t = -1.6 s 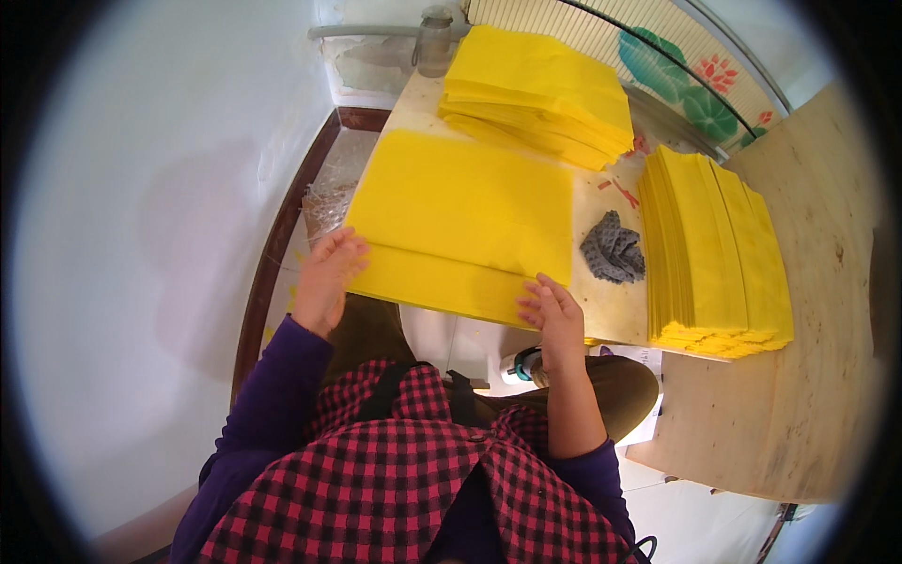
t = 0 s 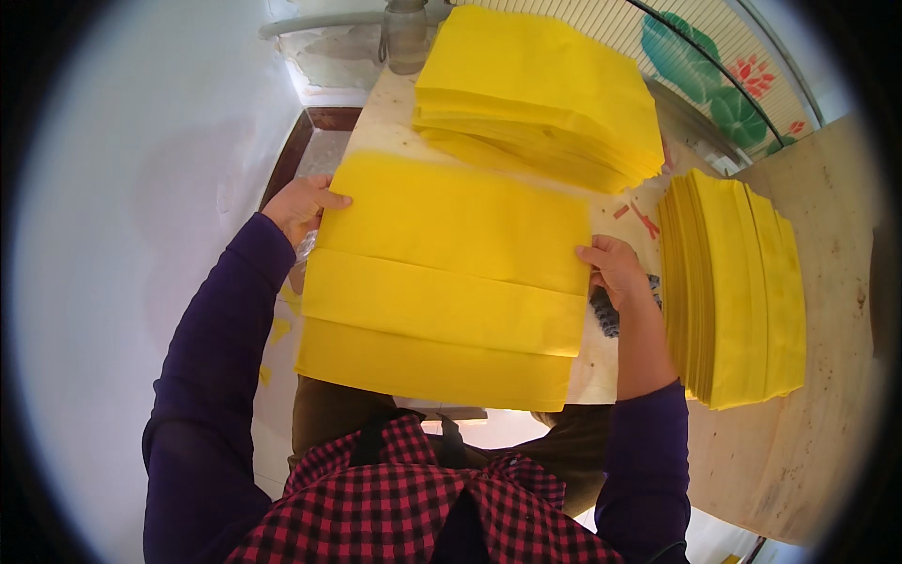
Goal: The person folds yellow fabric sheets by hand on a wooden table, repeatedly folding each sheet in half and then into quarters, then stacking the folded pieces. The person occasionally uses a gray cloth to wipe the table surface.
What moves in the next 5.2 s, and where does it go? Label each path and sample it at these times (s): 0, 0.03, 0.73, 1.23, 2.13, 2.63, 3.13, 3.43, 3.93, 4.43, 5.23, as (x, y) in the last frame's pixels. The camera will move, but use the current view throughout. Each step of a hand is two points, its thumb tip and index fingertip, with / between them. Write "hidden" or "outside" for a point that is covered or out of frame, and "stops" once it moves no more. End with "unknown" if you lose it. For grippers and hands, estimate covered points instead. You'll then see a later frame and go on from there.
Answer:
yellow fabric sheet: (454, 257) (453, 257) (451, 255) (451, 254) (449, 281) (450, 274) (455, 280) (456, 284) (454, 284) stops
left hand: (351, 197)/(357, 188) (351, 197)/(357, 189) (343, 200)/(348, 192) (335, 200)/(339, 192) (326, 229)/(328, 224) (340, 194)/(344, 169) (416, 266)/(412, 224) (418, 272)/(412, 230) (418, 272)/(414, 232) (420, 273)/(418, 239) (419, 274)/(419, 241)
right hand: (579, 246)/(578, 252) (577, 244)/(579, 250) (572, 232)/(577, 236) (576, 236)/(574, 234) (570, 278)/(573, 269) (567, 278)/(572, 270) (581, 273)/(580, 257) (612, 279)/(600, 256) (588, 281)/(574, 257) (590, 282)/(597, 246) (403, 249)/(447, 213)

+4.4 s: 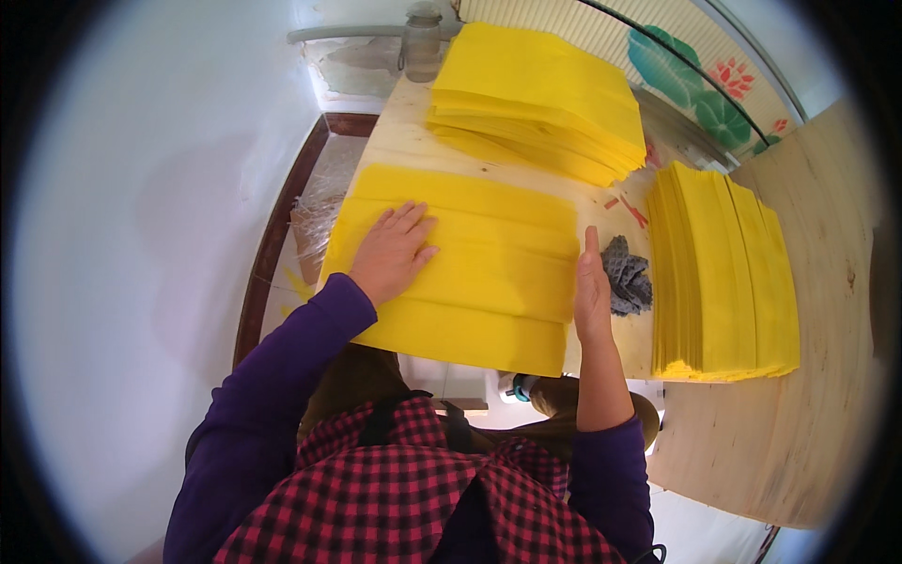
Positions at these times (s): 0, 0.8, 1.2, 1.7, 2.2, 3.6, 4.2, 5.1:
yellow fabric sheet: (458, 259) (456, 257) (454, 260) (447, 260) (449, 254) (453, 256) (436, 255) (550, 108)
left hand: (430, 248)/(429, 220) (430, 251)/(430, 222) (427, 251)/(431, 223) (484, 249)/(476, 216) (414, 227)/(389, 191) (352, 219)/(334, 193) (307, 247)/(292, 219) (505, 164)/(495, 96)
right hand: (581, 255)/(588, 228) (417, 226)/(455, 199) (501, 247)/(543, 225) unknown

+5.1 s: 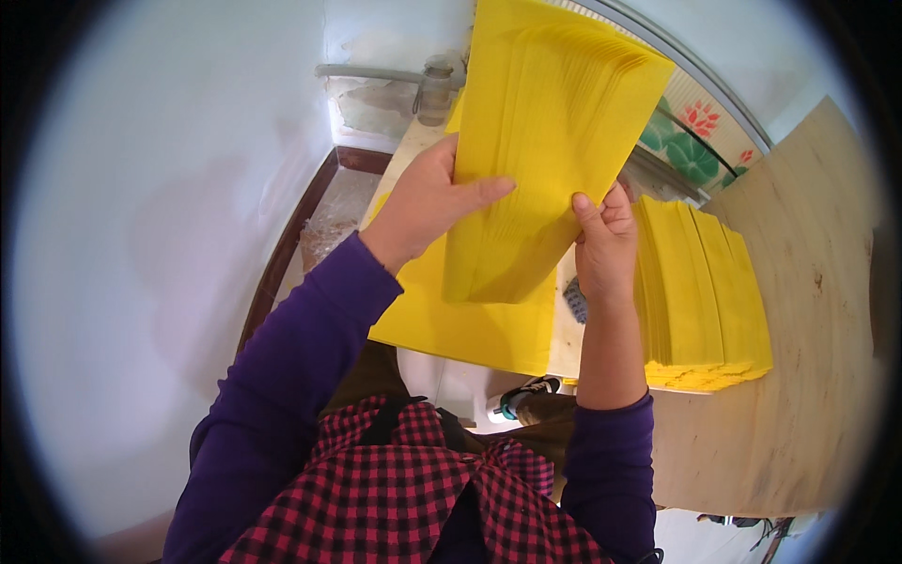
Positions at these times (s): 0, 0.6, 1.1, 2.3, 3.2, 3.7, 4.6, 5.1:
yellow fabric sheet: (536, 148) (538, 182) (525, 181) (454, 297) (451, 298) (458, 289) (463, 278) (461, 277)
left hand: (505, 183)/(499, 139) (511, 222)/(516, 207) (481, 254)/(489, 240) (430, 345)/(445, 336) (427, 341)/(442, 333) (442, 333)/(455, 328) (500, 299)/(518, 274) (490, 311)/(511, 289)
right hand: (578, 190)/(581, 172) (531, 246)/(528, 234) (517, 264)/(512, 256) (515, 339)/(497, 338) (513, 348)/(493, 346) (520, 332)/(509, 334) (529, 312)/(528, 308) (526, 330)/(531, 313)

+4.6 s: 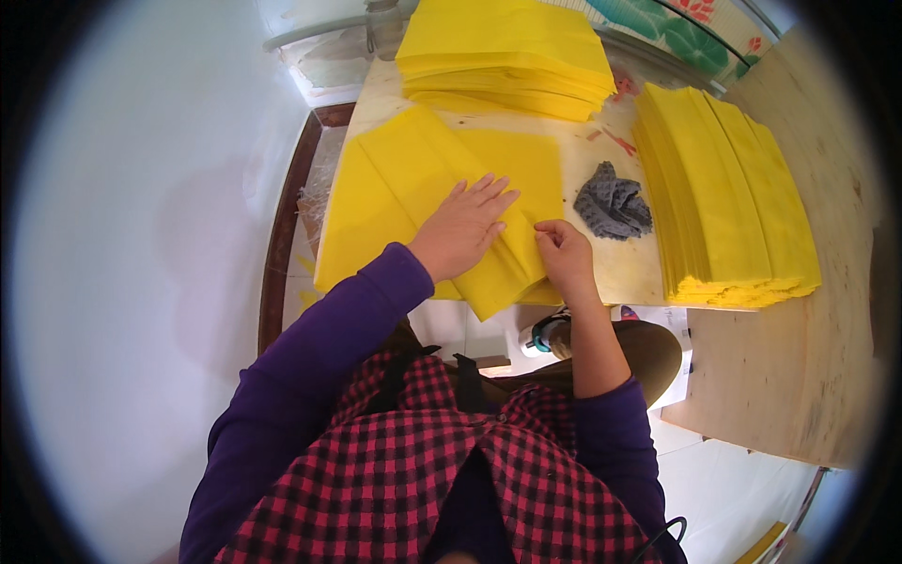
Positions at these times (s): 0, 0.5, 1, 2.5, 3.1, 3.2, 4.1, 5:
yellow fabric sheet: (454, 209) (451, 208) (450, 208) (453, 227) (452, 231) (452, 232) (459, 232) (465, 219)
left hand: (496, 224)/(512, 193) (491, 239)/(512, 211) (488, 241)/(508, 214) (448, 155)/(432, 131) unknown
right hand: (538, 234)/(538, 228) (536, 254)/(539, 234) (490, 276)/(515, 228) unknown

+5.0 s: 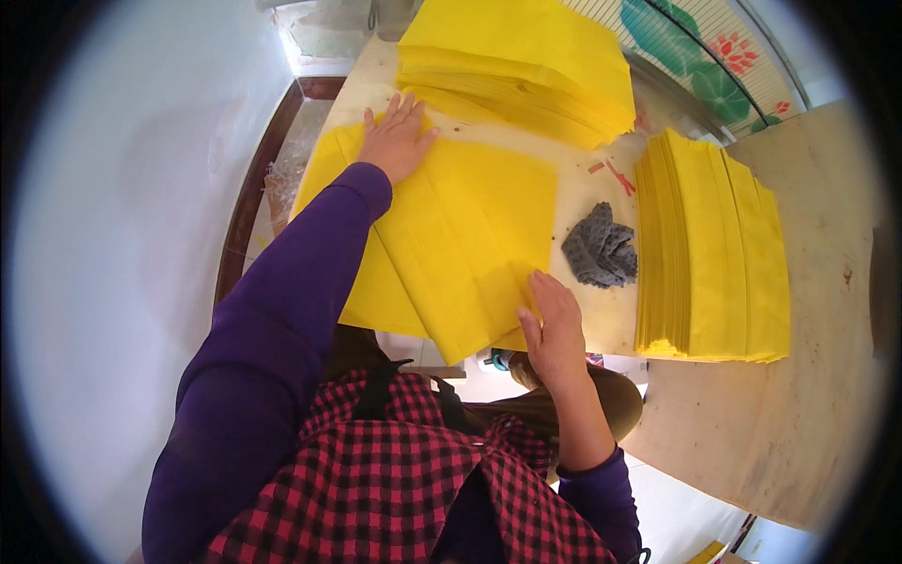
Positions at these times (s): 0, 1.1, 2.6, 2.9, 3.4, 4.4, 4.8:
yellow fabric sheet: (444, 240) (462, 253) (664, 273) (684, 267) (781, 284) (761, 279) (760, 278)
left hand: (431, 130)/(418, 102) (384, 240)/(432, 239) (660, 180)/(666, 183) (687, 180)/(687, 180) (799, 205)/(799, 203) (773, 202)/(769, 200) (773, 198)/(769, 196)
right hand: (515, 317)/(533, 278) (521, 276)/(527, 254) (689, 396)/(698, 385) (707, 393)/(714, 385) (793, 371)/(792, 366) (785, 334)/(784, 331) (784, 335)/(783, 332)

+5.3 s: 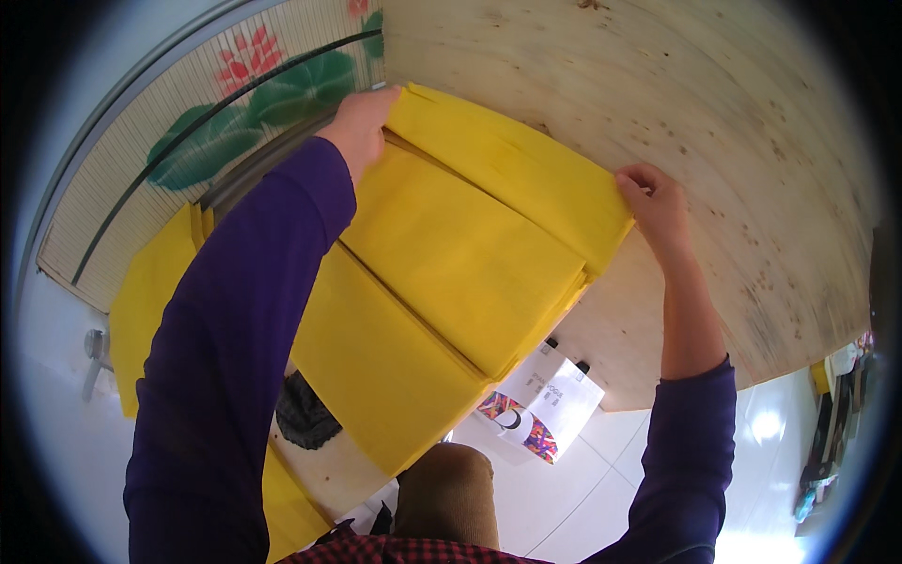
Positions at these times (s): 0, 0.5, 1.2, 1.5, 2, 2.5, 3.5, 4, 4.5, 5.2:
yellow fabric sheet: (519, 169) (487, 153) stops
yellow fabric sheet: (286, 515) (286, 515) (286, 515) (286, 515) (286, 515) (286, 515) (233, 500) (230, 499) (234, 489) (228, 497)
left hand: (399, 85)/(396, 91) (240, 198)/(227, 117) (220, 559)/(195, 535) outside unknown
right hand: (620, 178)/(619, 174) (607, 396)/(601, 395) (324, 427)/(314, 407) (338, 402)/(335, 390) (331, 419)/(322, 396) (327, 483)/(319, 470) (295, 477)/(289, 463) (298, 485)/(288, 467) (308, 462)/(301, 440) (307, 491)/(300, 479)

